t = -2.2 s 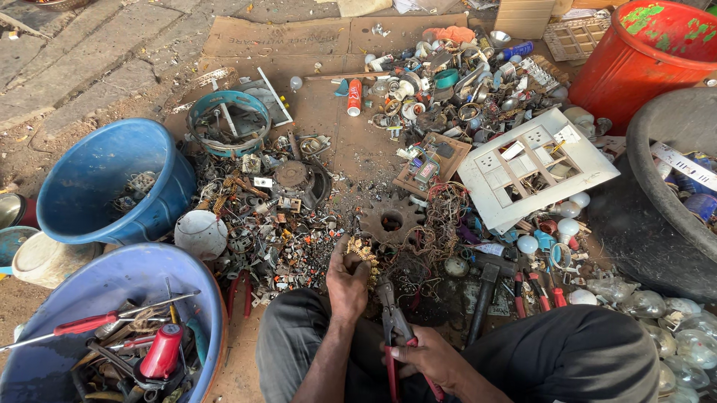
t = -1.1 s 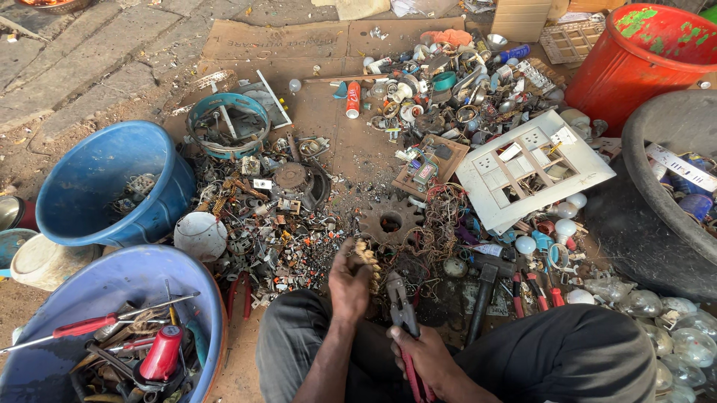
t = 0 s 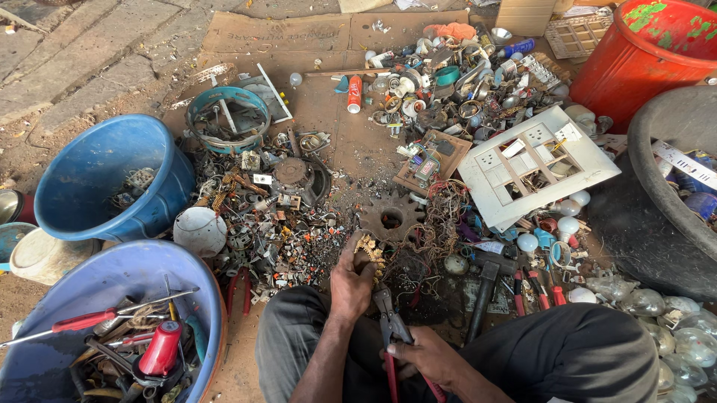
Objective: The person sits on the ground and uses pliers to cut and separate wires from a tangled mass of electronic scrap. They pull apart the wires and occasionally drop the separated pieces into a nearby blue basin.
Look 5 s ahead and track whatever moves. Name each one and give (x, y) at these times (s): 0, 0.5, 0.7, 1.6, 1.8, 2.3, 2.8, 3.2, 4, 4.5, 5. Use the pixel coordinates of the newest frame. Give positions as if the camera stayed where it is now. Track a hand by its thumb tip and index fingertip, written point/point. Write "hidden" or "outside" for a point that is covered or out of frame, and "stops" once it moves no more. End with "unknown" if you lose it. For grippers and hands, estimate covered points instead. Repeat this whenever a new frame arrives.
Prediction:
red-handled pliers: (395, 335) (398, 333) (398, 334) (401, 322) (399, 331) (399, 334) (407, 337) (408, 332) (410, 321) (404, 324) (397, 332)
ornate gold metal ring: (372, 255) (376, 258) (375, 258) (363, 259) (366, 255) (379, 256) (386, 261) (381, 258) (375, 262) (372, 263) (381, 258)
left hand: (372, 267)/(358, 233) (377, 270)/(363, 235) (378, 269)/(363, 236) (370, 268)/(334, 230) (371, 272)/(340, 230) (375, 277)/(360, 229) (380, 285)/(372, 233) (382, 281)/(367, 233) (370, 264)/(360, 246) (369, 261)/(358, 244) (381, 268)/(368, 245)
right hand: (391, 346)/(391, 348) (390, 343)/(391, 346) (386, 336)/(392, 350) (393, 329)/(390, 332) (395, 337)/(389, 330) (397, 343)/(394, 341) (409, 343)/(402, 340) (400, 338)/(399, 334) (400, 319)/(398, 332) (395, 331)/(393, 332) (393, 339)/(388, 335)

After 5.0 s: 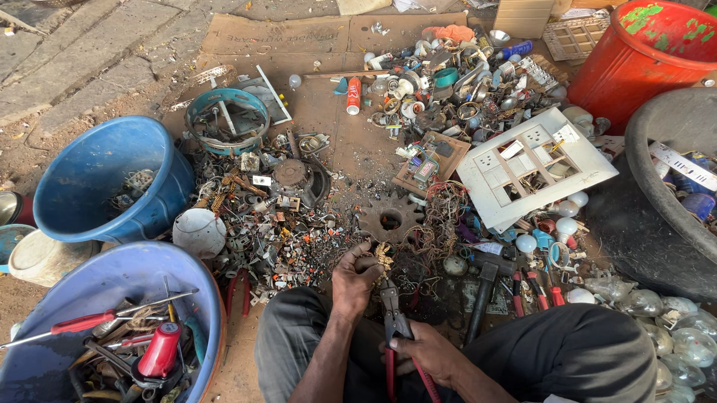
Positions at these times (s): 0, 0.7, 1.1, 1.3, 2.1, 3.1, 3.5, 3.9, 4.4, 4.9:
red-handled pliers: (398, 332) (400, 332) (409, 324) (412, 324) (383, 333) (391, 330) (394, 329) (398, 327) (400, 322) (404, 333)
ornate gold metal ring: (381, 259) (390, 264) (389, 264) (375, 263) (366, 257) (380, 259) (383, 260) (365, 262) stops
left hand: (382, 268)/(368, 246) (386, 273)/(373, 247) (381, 270)/(370, 247) (371, 263)/(357, 244) (365, 260)/(349, 242) (373, 268)/(365, 244) (375, 269)/(367, 243) (361, 262)/(354, 247) (356, 261)/(355, 248) (328, 255)/(340, 256)
right hand: (393, 340)/(388, 335) (392, 333)/(388, 332) (393, 317)/(391, 334) (403, 315)/(396, 330) (386, 378)/(371, 350) (394, 361)/(384, 334) (390, 347)/(381, 338) (392, 334)/(383, 337) (390, 338)/(392, 340) (403, 321)/(417, 295)

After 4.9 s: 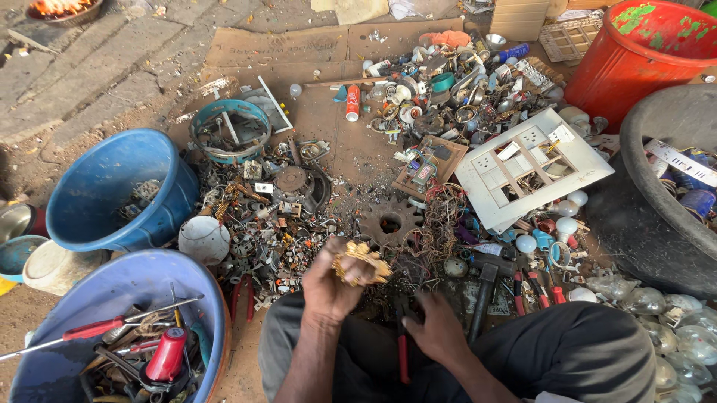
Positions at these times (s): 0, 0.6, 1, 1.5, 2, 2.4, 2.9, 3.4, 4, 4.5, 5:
ornate gold metal ring: (361, 264) (401, 290) (403, 289) (402, 289) (402, 287) (417, 274) (457, 265) (488, 246) outside outside hidden
tangled bundle of thin wires: hidden hidden hidden hidden hidden (371, 270) (371, 270) (371, 270) (371, 270) (371, 270) (386, 278)
left hand: (325, 254)/(337, 254) (369, 269)/(384, 261) (367, 268)/(385, 259) (368, 267)/(386, 259) (362, 264)/(389, 260) (404, 282)/(417, 270) (346, 263)/(370, 268) (462, 287)/(464, 270) (398, 260)/(402, 266) (351, 254)/(352, 260) (366, 255)/(353, 246)
right hand: (402, 319)/(415, 293) (432, 296)/(410, 280) (433, 294)/(418, 286) (433, 295)/(417, 283) (432, 293)/(414, 278) (414, 295)/(422, 271) (455, 280)/(454, 256) (489, 261)/(485, 243) (620, 199)/(607, 189) (443, 300)/(440, 281) (445, 288)/(448, 271)

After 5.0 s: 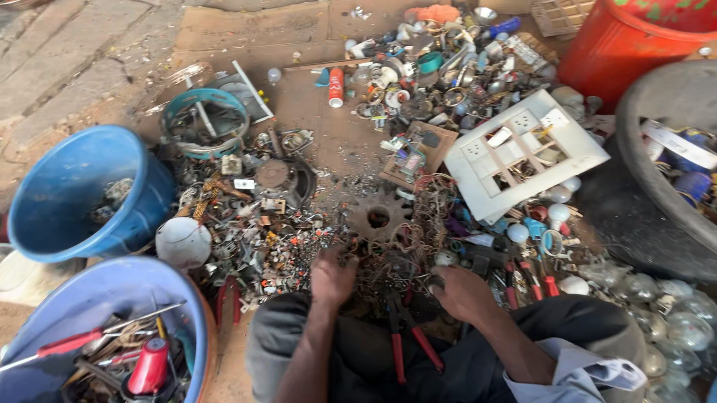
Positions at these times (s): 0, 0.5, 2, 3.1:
tangled bundle of thin wires: (373, 274) (382, 262) (392, 244) (365, 254)
left hand: (350, 257)/(336, 247) (368, 261)/(363, 247) (374, 256)/(381, 251) (326, 255)/(325, 248)
right hand: (431, 289)/(435, 270) (411, 344)/(420, 333) (435, 303)/(439, 299) (426, 279)/(429, 266)

